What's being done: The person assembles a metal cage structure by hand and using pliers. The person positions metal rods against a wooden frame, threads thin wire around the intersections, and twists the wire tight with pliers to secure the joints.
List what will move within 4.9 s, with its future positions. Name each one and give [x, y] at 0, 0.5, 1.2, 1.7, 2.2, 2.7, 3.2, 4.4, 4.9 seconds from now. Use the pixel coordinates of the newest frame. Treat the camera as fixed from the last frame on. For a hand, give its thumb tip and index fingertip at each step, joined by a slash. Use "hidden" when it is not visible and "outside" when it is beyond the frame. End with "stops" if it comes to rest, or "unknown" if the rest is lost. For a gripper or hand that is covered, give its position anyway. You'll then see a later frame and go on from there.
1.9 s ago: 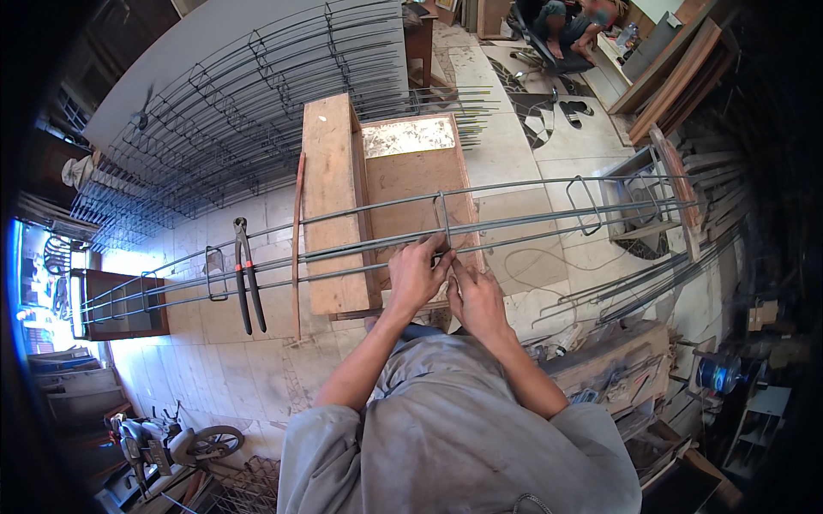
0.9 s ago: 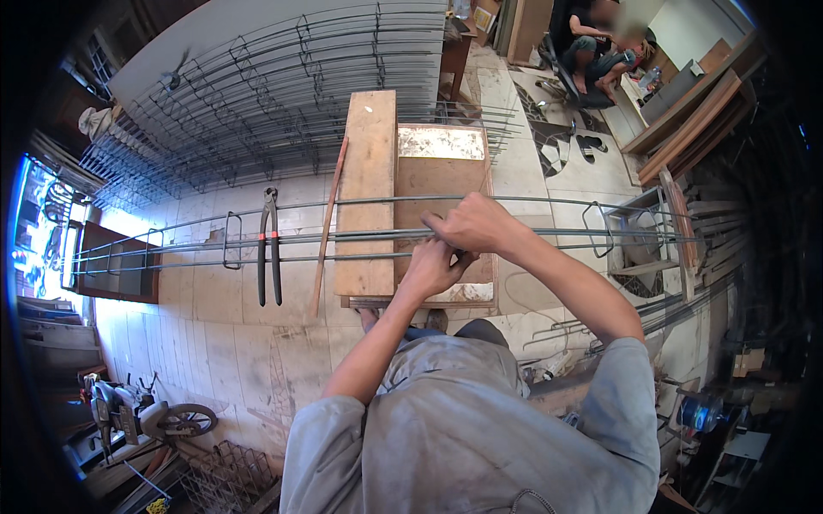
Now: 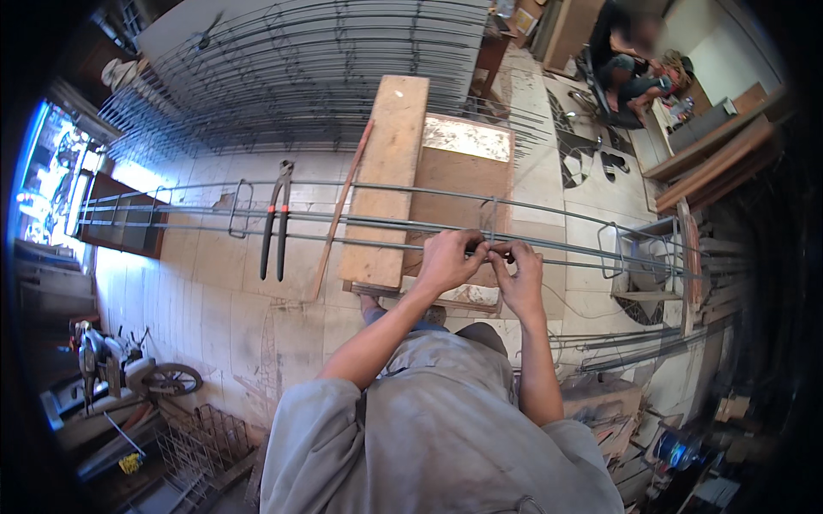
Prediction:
black and orange pliers: [278, 213] [278, 213] [278, 213] [268, 215] [175, 230] [266, 142] [349, 171] [404, 156] [404, 156]
thin reddish wooden stick: [338, 208] [338, 208] [338, 208] [322, 173] [297, 239] [297, 237] [311, 239] [317, 242] [336, 244]
left hand: [488, 246]/[481, 246] [497, 247]/[494, 244] [298, 243]/[263, 207] [275, 252]/[258, 218] [192, 258]/[174, 231] [256, 185]/[262, 138] [322, 193]/[350, 155] [294, 250]/[298, 236] [293, 247]/[299, 236]
right hand: [491, 258]/[496, 252] [497, 266]/[499, 261] [373, 242]/[391, 227] [365, 223]/[360, 197] [344, 258]/[326, 237] [340, 261]/[323, 235] [329, 260]/[322, 236] [328, 260]/[323, 239] [500, 276]/[512, 259]

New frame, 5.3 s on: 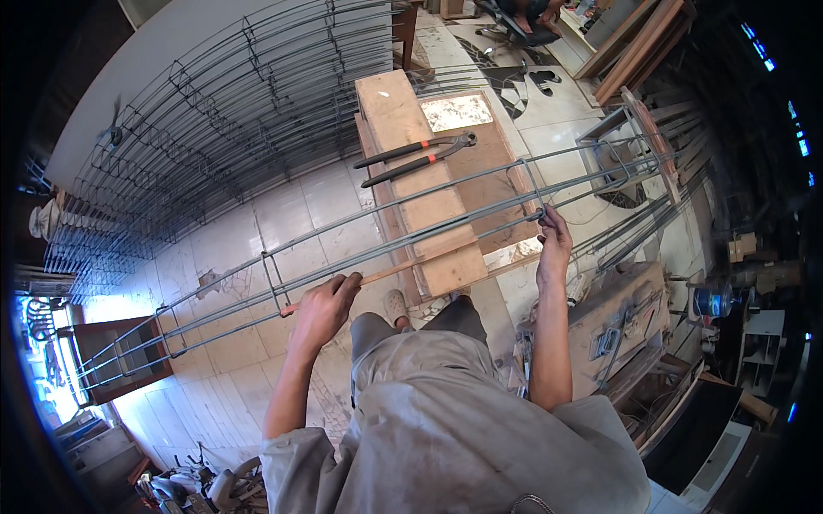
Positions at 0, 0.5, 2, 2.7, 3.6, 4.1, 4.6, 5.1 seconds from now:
black and orange pliers: [423, 154] [423, 154] [574, 235] [544, 248] [535, 256] [519, 262] [510, 271] [509, 269]
rectangular steel stirrup ring: [530, 188] [522, 188] [522, 188] [522, 188] [497, 199] [484, 203] [474, 207] [466, 209]
thin tie wire: [540, 215] hidden [494, 236] stops
right hand: [545, 228]/[545, 205] [502, 219]/[506, 201] [565, 265]/[585, 240] [539, 279]/[557, 245] [529, 289]/[552, 252] [516, 295]/[539, 257] [504, 303]/[529, 264] [500, 308]/[526, 264]

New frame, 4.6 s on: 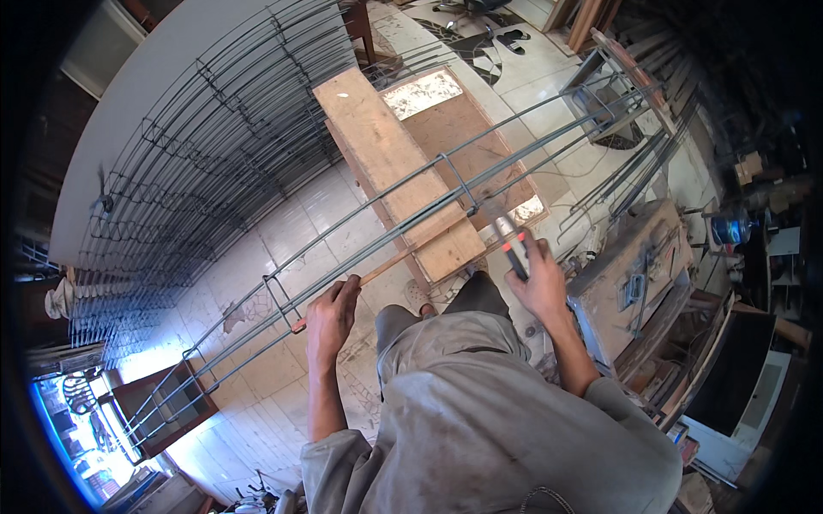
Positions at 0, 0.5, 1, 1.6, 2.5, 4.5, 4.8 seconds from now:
black and orange pliers: [511, 239] [508, 238] [502, 242] [506, 243] [500, 275] [517, 249] [508, 232]
thin reddish wooden stick: [388, 266] [389, 264] [386, 265] [383, 265] [384, 267] [301, 169] [398, 57]
left hand: [354, 293]/[355, 279] [353, 295]/[353, 279] [352, 293]/[350, 280] [349, 295]/[348, 281] [350, 296]/[350, 282] [298, 260]/[286, 239] [363, 151]/[368, 102]
right hand: [512, 274]/[528, 228] [509, 279]/[525, 230] [507, 283]/[523, 231] [509, 281]/[525, 232] [503, 310]/[517, 267] [511, 257]/[520, 230] [508, 254]/[521, 229]

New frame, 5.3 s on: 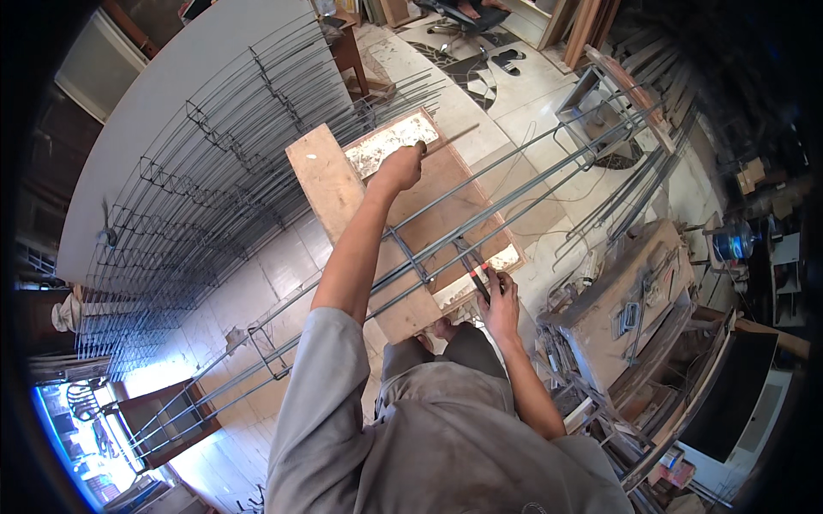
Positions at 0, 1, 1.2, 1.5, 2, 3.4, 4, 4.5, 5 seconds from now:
black and orange pliers: [477, 270] [517, 320] [496, 310] [485, 306] [478, 303] [467, 290] [473, 288] [483, 284] [460, 276]
thin reddish wooden stick: [431, 150] [440, 178] stops
thin tie wire: [428, 280] [428, 280] [430, 280] [434, 284] [431, 284] hidden [419, 279] [428, 278] [411, 277]
left hand: [411, 165]/[418, 155] [415, 306]/[411, 281] [431, 302]/[429, 268] [432, 299]/[436, 269] [433, 295]/[439, 273] [466, 312]/[468, 255] [489, 304]/[487, 257] [515, 302]/[509, 259] [449, 324]/[444, 283]
right hand: [481, 294]/[493, 272] [517, 353]/[521, 349] [507, 358]/[517, 342] [498, 349]/[510, 333] [495, 349]/[507, 326] [484, 285]/[506, 292] [524, 297]/[479, 262] [514, 300]/[528, 278] [532, 282]/[485, 255]

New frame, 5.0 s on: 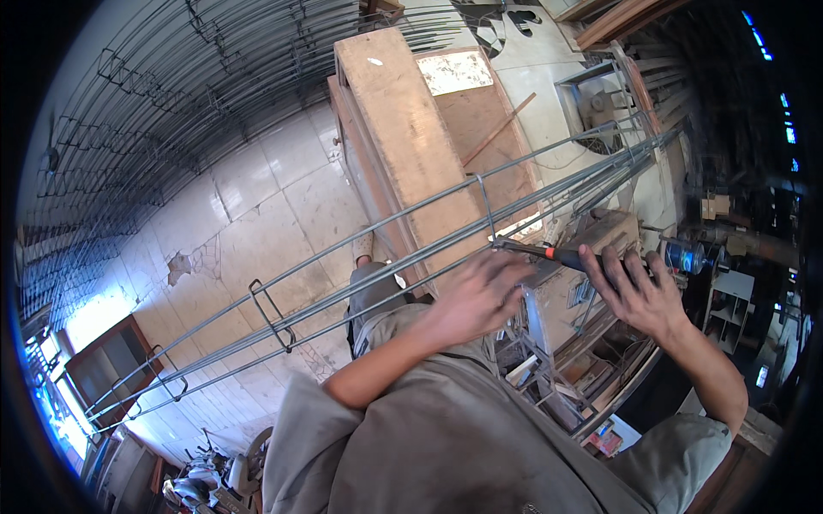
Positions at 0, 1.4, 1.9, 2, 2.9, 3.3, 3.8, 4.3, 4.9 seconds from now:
black and orange pliers: [550, 253] [559, 236] [558, 231] [559, 232] [558, 238] [561, 240] [560, 247] stops
left hand: [521, 296]/[533, 257] [492, 252]/[491, 208] unknown
right hand: [615, 276]/[591, 244] [600, 260]/[592, 213] [596, 249]/[588, 208] [597, 248]/[590, 213] [595, 259]/[597, 238] [596, 264]/[602, 244] [597, 275]/[599, 252] stops

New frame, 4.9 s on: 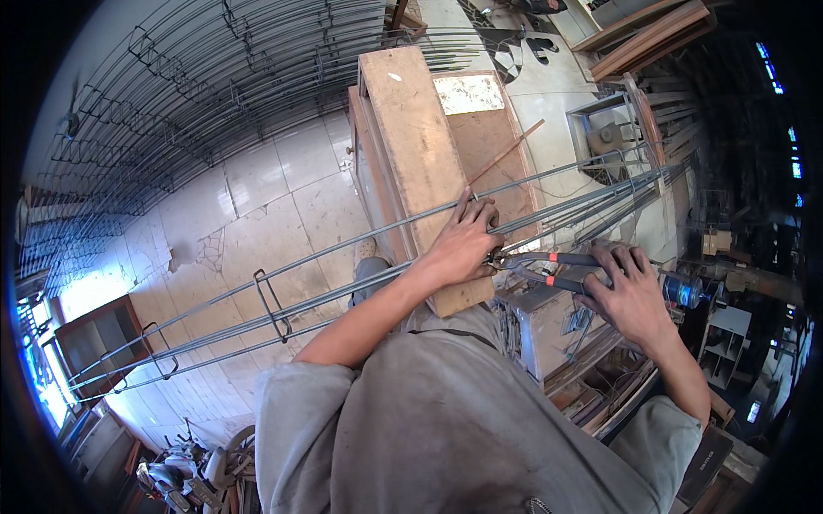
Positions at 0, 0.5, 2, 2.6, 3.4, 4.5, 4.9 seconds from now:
left hand: [487, 269]/[496, 247] [488, 271]/[498, 240] [563, 287]/[565, 256] [562, 300]/[577, 264] [557, 279]/[568, 259] [557, 295]/[567, 248] [572, 294]/[570, 257]
right hand: [585, 300]/[594, 280] [583, 301]/[591, 279] [600, 291]/[579, 262] [576, 302]/[602, 293] [584, 301]/[570, 280] [577, 286]/[600, 287] [595, 299]/[576, 271]

